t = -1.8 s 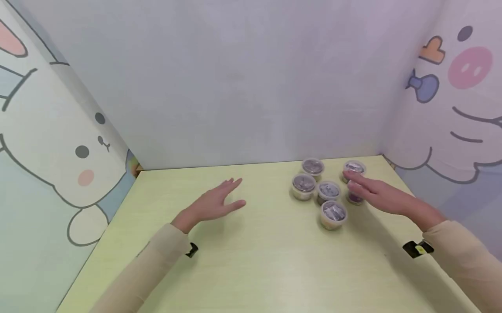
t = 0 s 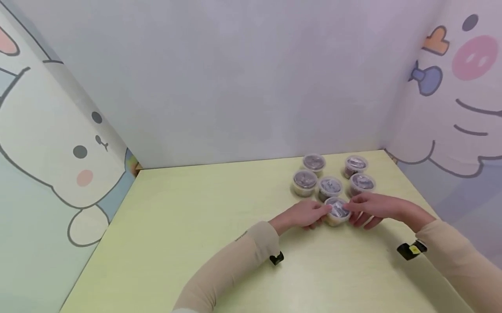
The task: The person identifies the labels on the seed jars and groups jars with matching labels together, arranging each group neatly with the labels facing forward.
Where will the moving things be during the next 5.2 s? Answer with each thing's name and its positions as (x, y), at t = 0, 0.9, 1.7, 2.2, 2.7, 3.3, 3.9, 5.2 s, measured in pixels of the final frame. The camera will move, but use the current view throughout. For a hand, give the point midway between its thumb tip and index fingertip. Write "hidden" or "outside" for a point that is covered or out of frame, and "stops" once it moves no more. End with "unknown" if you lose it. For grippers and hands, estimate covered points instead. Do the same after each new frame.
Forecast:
seed jar with orange label: (337, 211) (335, 213) (318, 203) (298, 192) (281, 187) (272, 180) stops
left hand: (330, 217) (329, 220) (309, 209) (289, 194) (279, 182) (272, 175) (273, 174) (268, 171)
right hand: (350, 215) (347, 217) (329, 203) (307, 188) (290, 180) (282, 173) (280, 175) (283, 170)

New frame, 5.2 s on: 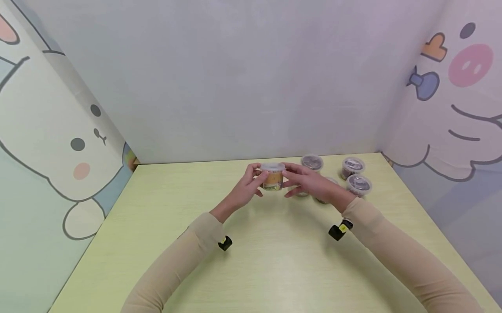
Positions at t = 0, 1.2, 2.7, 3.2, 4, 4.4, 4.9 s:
seed jar with orange label: (272, 177) (269, 177) (262, 179) (260, 179) (253, 179) (238, 171) (225, 170)
left hand: (266, 170) (264, 171) (254, 172) (253, 174) (244, 173) (229, 167) (217, 166)
right hand: (281, 169) (278, 170) (271, 171) (269, 172) (260, 171) (243, 164) (228, 164)

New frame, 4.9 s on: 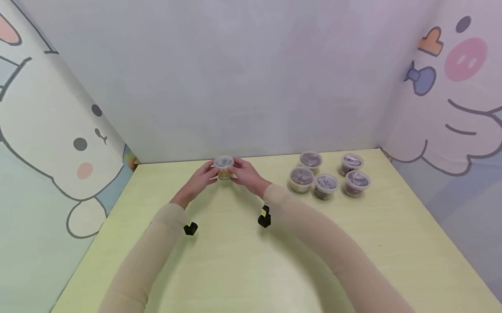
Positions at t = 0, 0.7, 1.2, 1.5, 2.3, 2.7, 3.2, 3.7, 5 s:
left hand: (216, 164) (215, 163) (212, 164) (212, 164) (213, 164) (213, 164) (209, 161) (223, 158) (317, 197)
right hand: (228, 162) (228, 163) (225, 164) (225, 163) (225, 163) (225, 162) (229, 162) (247, 161) (333, 183)

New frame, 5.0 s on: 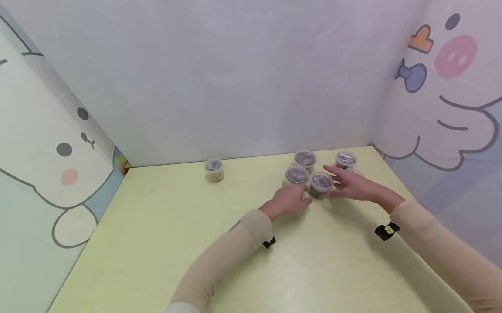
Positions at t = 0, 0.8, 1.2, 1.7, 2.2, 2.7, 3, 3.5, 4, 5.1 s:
seed jar with purple label: (321, 185) (321, 185) (320, 185) (320, 185) (319, 186) (321, 191) (316, 191) (297, 183) (281, 179) (266, 179)
left hand: (312, 197) (315, 192) (315, 192) (314, 194) (314, 195) (317, 201) (313, 196) (292, 186) (273, 183) (261, 185)
right hand: (328, 182) (330, 180) (330, 180) (330, 182) (330, 182) (330, 186) (325, 187) (305, 177) (289, 174) (274, 177)

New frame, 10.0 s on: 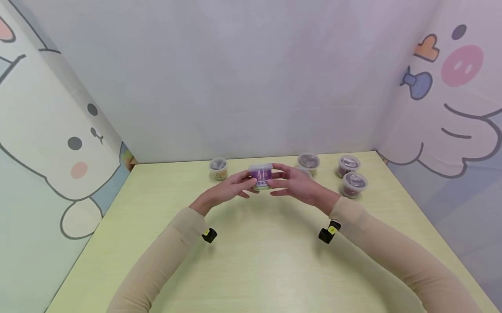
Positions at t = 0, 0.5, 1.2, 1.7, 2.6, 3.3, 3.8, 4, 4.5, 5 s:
seed jar with purple label: (260, 177) (260, 179) (256, 180) (246, 185) (218, 204) (210, 209) stops
left hand: (258, 179) (257, 181) (252, 183) (240, 189) (213, 209) (204, 212) stops
right hand: (271, 174) (270, 176) (266, 177) (254, 180) (220, 199) (212, 207) (211, 208) (211, 208) (211, 208) (215, 207)

